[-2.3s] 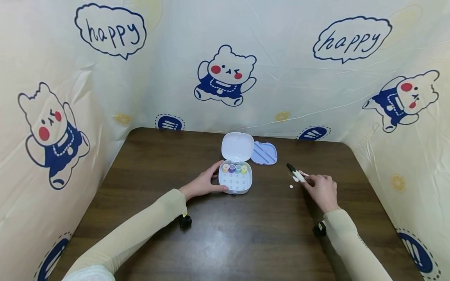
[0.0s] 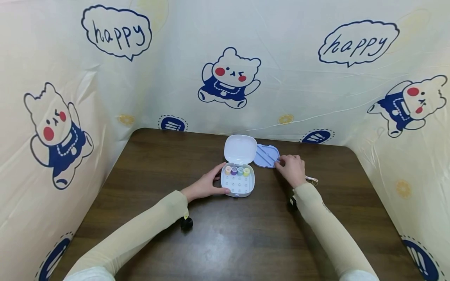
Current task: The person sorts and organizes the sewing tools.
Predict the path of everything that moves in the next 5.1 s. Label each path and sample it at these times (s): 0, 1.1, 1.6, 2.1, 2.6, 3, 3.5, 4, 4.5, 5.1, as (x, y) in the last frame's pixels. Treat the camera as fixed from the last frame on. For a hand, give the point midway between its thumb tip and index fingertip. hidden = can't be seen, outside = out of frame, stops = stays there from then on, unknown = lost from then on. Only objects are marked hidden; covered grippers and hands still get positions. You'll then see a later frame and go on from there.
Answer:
lavender divided tray: (266, 156) (266, 157) (268, 159) (271, 161) (273, 169) (261, 175) (243, 178) (237, 178) stops
right hand: (271, 162) (265, 160) (268, 163) (271, 166) (273, 173) (262, 180) (244, 184) (238, 184) stops

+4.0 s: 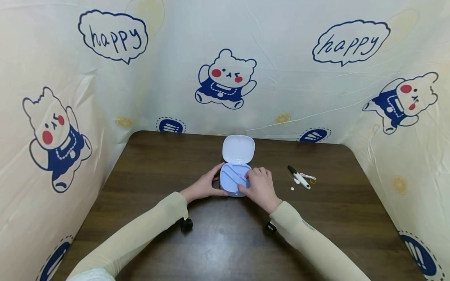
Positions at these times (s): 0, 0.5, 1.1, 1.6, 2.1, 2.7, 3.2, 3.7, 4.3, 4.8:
right hand: (236, 183) (236, 182) (236, 183) (236, 183) (240, 179) (264, 176) (290, 177) (300, 184) stops

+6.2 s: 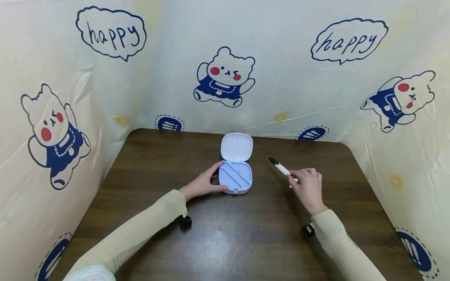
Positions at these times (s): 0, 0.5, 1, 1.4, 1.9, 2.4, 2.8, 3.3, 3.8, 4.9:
black and white thread snips: (281, 167) (269, 167) (256, 168) (244, 170) (239, 172) stops
right hand: (282, 175) (270, 175) (256, 175) (247, 177) (240, 179) (238, 180) (238, 181) (238, 182) (238, 183) (258, 177)

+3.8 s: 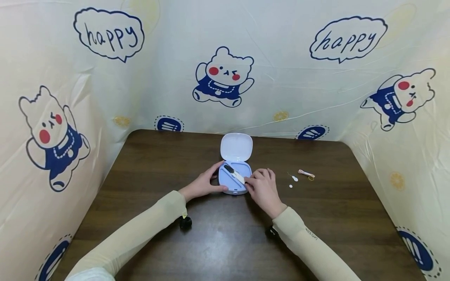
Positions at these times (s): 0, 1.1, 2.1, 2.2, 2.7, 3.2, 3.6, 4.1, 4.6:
right hand: (238, 183) (257, 176) (305, 173) (308, 173) (309, 176) (308, 174) stops

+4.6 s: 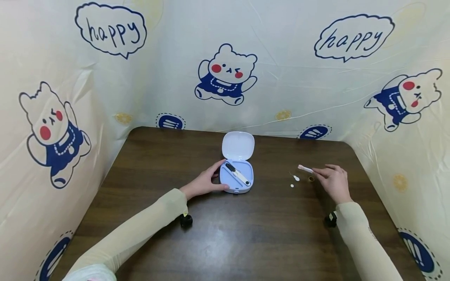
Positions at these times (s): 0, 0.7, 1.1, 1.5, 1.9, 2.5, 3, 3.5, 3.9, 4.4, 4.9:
pink and white needle tube: (306, 169) (296, 167) (288, 166) (275, 165) (262, 164) (247, 165) (242, 164) stops
right hand: (308, 173) (298, 171) (290, 169) (277, 167) (264, 166) (248, 166) (242, 165) (241, 165) (241, 165) (246, 165) (257, 165)

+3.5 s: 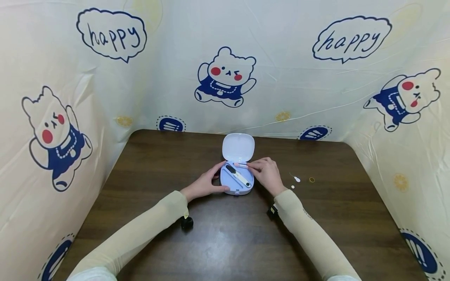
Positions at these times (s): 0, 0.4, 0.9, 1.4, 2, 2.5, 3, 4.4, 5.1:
gold thimble ring: (312, 180) (312, 180) (312, 180) (312, 180) (312, 180) (312, 180) (312, 180) (312, 179) (306, 172)
right hand: (241, 167) (241, 167) (246, 166) (257, 167) (275, 170) (296, 174) (307, 178) (308, 176) (300, 173)

